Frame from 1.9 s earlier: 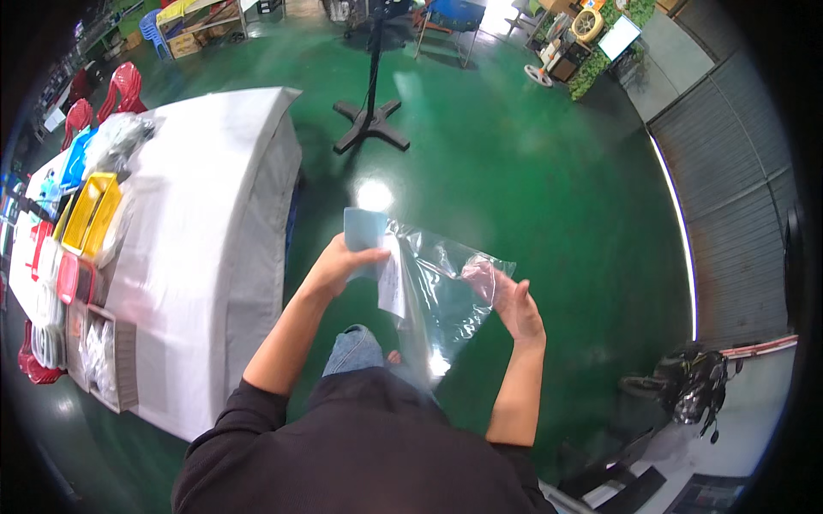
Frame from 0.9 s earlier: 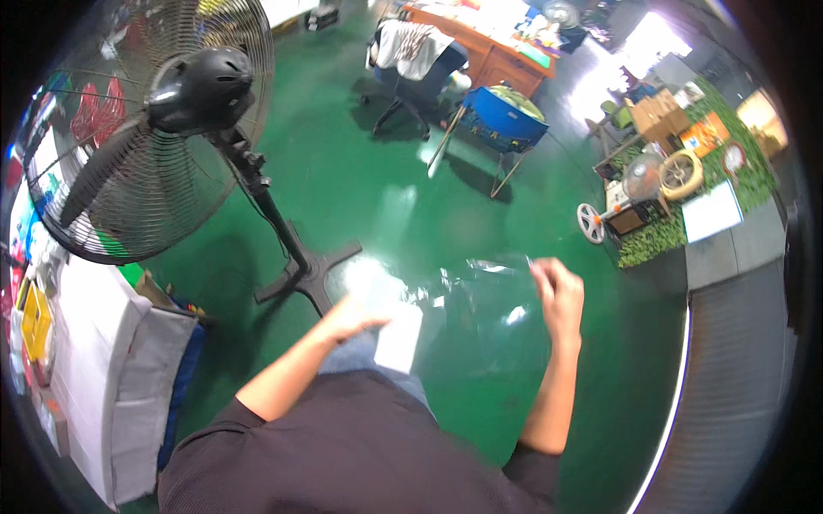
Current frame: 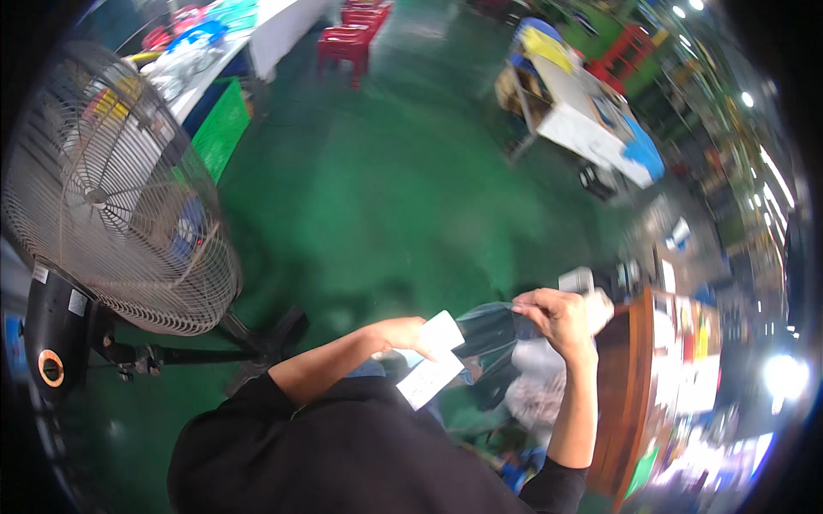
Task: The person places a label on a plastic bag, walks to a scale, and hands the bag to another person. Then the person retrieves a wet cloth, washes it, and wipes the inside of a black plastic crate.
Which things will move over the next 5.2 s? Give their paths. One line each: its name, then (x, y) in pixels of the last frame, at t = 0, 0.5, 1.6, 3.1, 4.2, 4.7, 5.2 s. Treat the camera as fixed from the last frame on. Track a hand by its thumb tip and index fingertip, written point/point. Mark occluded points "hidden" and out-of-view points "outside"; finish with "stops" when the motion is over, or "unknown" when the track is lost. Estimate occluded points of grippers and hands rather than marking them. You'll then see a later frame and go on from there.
clear plastic bag: (482, 353) (466, 94) outside (283, 9) (278, 5) stops
white handwritten label: (428, 378) (418, 154) (295, 9) (276, 5) (276, 12) stops
light blue backing papers: (441, 333) (403, 121) (284, 0) (266, 3) (270, 10) (258, 12) (256, 14)
left hand: (436, 362)/(443, 347) (413, 139)/(410, 140) (289, 7)/(285, 11) (270, 4)/(268, 9) (271, 11)/(269, 16) (261, 14)/(258, 19) (253, 19)/(247, 20)
right hand: (519, 306)/(522, 300) (468, 63)/(468, 63) outside (299, 5)/(301, 8) (280, 10)/(273, 9) (265, 11)/(260, 14) (275, 5)/(275, 8)

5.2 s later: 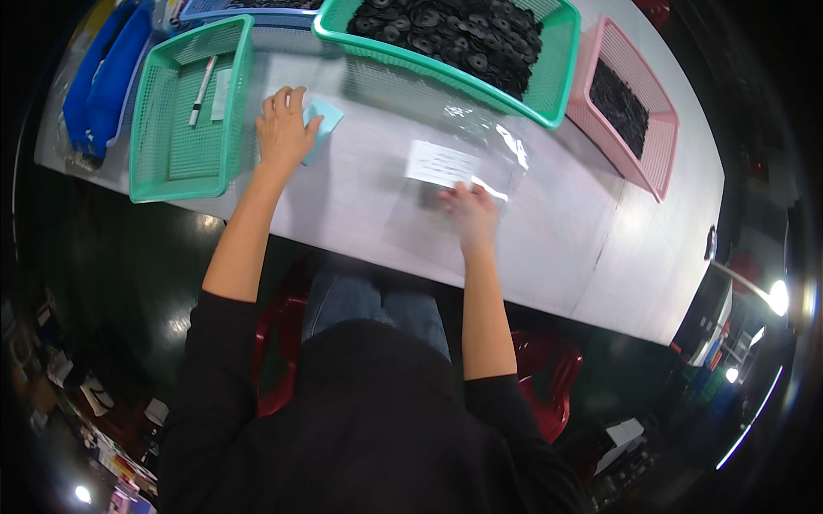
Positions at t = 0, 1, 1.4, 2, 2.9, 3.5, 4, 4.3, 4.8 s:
clear plastic bag: (457, 180) (439, 174) (431, 176) stops
white handwritten label: (441, 164) (513, 248) (511, 246) (500, 231) (525, 279) hidden hidden hidden hidden
left hand: (319, 116)/(308, 94) (442, 182)/(449, 150) (513, 251)/(504, 228) (483, 259)/(469, 242) (517, 279)/(513, 270) (502, 287)/(510, 281) (491, 290)/(498, 284) (485, 291)/(490, 286) (481, 294)/(483, 287)
right hand: (462, 185)/(463, 183) (534, 261)/(532, 255) (559, 245)/(565, 222) (528, 265)/(520, 259) (526, 284)/(517, 272) (520, 283)/(514, 272) (507, 287)/(503, 276) (501, 287)/(497, 278) (495, 291)/(492, 280)

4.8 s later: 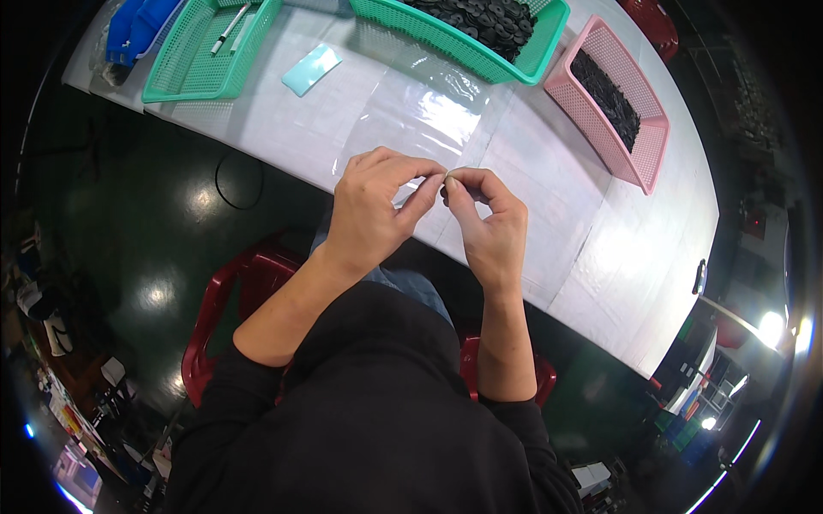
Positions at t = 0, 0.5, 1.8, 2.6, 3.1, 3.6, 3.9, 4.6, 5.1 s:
white handwritten label: hidden hidden hidden (226, 48) (198, 55) (267, 20) (421, 56) (536, 191) hidden
left hand: (435, 181)/(437, 172) (428, 187)/(430, 177) (340, 147)/(341, 138) (192, 59)/(201, 61) (177, 64)/(186, 64) (258, 45)/(256, 29) (339, 72)/(342, 49) (400, 170)/(415, 145) (395, 191)/(394, 184)
right hand: (453, 186)/(452, 180) (446, 192)/(446, 185) (359, 147)/(363, 144) (336, 70)/(339, 73) (360, 62)/(366, 63) (269, 23)/(284, 41) (438, 86)/(451, 93) (545, 223)/(550, 228) (538, 211)/(537, 216)

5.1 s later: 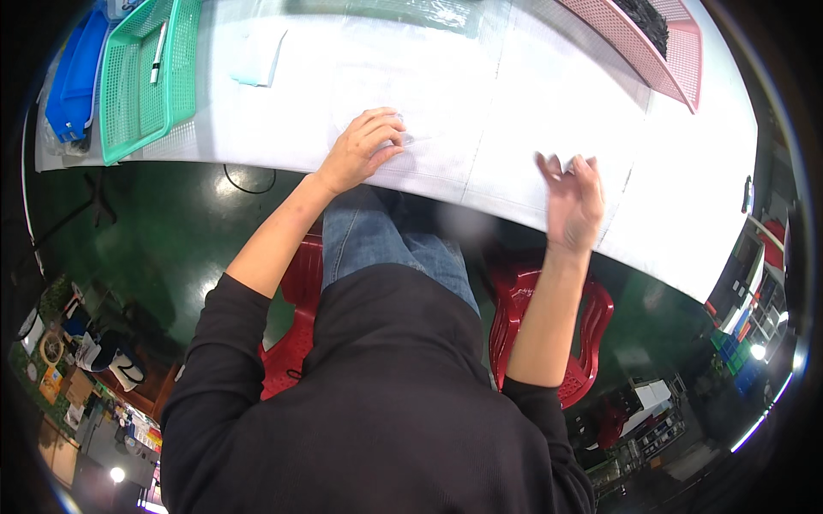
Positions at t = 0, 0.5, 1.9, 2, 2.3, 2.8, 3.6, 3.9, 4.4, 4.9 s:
clear plastic bag: (405, 90) (405, 79) (409, 90) (410, 98) (407, 115) (404, 96) (403, 89) stops
white handwritten label: hidden hidden (527, 150) (527, 151) (523, 147) (516, 144) (419, 138) (411, 101) stops
left hand: (398, 153)/(395, 146) (391, 150)/(396, 142) (404, 12)/(401, 5) (406, 15)/(403, 7) (401, 16)/outside (422, 67)/(425, 35) (382, 132)/(376, 135) (377, 101)/(367, 105) stops
right hand: (575, 158)/(574, 164) (549, 132)/(543, 145) (550, 194)/(544, 174) (549, 192)/(543, 173) (545, 190)/(540, 172) (539, 185)/(533, 168) (454, 146)/(463, 152) (442, 109)/(452, 114) stops

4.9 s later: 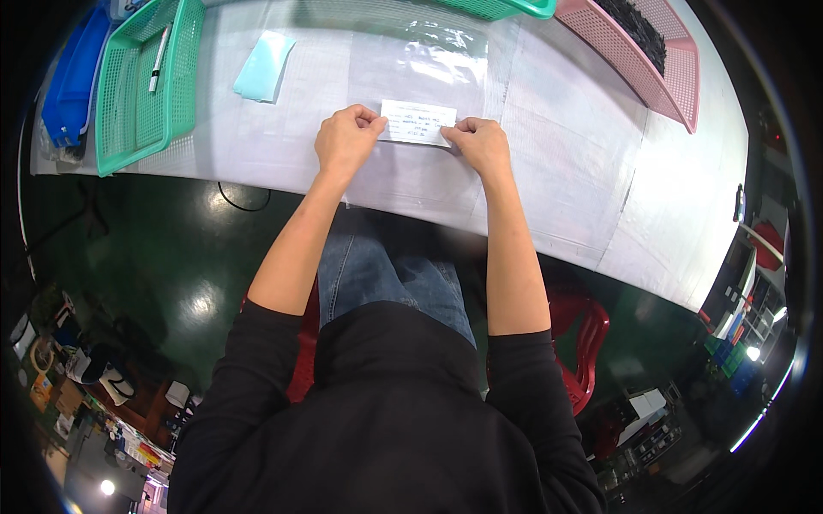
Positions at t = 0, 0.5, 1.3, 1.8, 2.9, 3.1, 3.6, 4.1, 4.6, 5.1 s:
light blue backing papers: (264, 67) (264, 67) (264, 67) (264, 67) (264, 67) (264, 67) (264, 67) (264, 67) (267, 62) (282, 67)
left hand: (385, 121)/(373, 124) (387, 121)/(374, 125) (393, 122)/(368, 97) (430, 162)/(429, 119) (399, 166)/(403, 126) (396, 161)/(391, 120) (376, 158)/(369, 122) (389, 146)/(387, 107) (269, 78)/(260, 70) (270, 79)/(259, 70)
right hand: (445, 131)/(453, 136) (446, 132)/(455, 136) (446, 133)/(455, 135) (471, 132)/(473, 144) (393, 144)/(403, 109) (428, 141)/(447, 110) (417, 166)/(426, 131) (401, 145)/(413, 111) (349, 114)/(359, 87) (297, 78)/(317, 74)

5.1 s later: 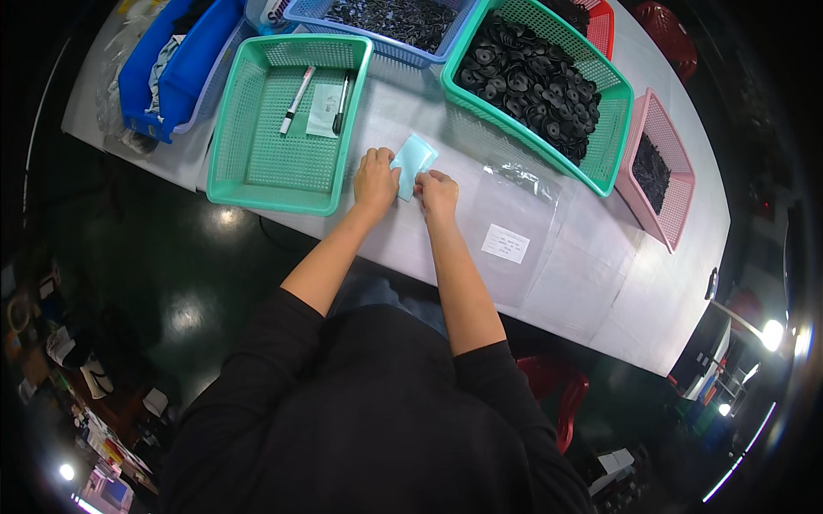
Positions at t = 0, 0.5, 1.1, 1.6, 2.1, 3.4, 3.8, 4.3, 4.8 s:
clear plastic bag: (508, 231) (508, 231) (508, 231) (500, 228) (504, 224) (65, 289) (98, 417) (114, 430) (135, 465)
white handwritten label: (505, 244) (505, 244) (505, 244) (498, 238) (506, 226) hidden (96, 422) (119, 434) (137, 466)
light blue backing papers: (413, 164) (413, 163) (433, 207) (424, 284) (377, 309) (187, 350) (172, 416) (144, 455) (189, 478)
left hand: (398, 170)/(391, 158) (398, 172)/(391, 159) (445, 194)/(453, 197) (436, 275)/(443, 250) (387, 294)/(393, 271) (184, 342)/(175, 328) (170, 410)/(167, 407) (141, 451)/(141, 448) (188, 477)/(192, 475)
right hand: (419, 176)/(429, 174) (415, 171)/(434, 167) (444, 207)/(451, 193) (538, 218)/(556, 215) (546, 199)/(561, 202) (71, 276)/(74, 268) (107, 411)/(108, 412) (102, 421)/(103, 421) (134, 465)/(136, 465)

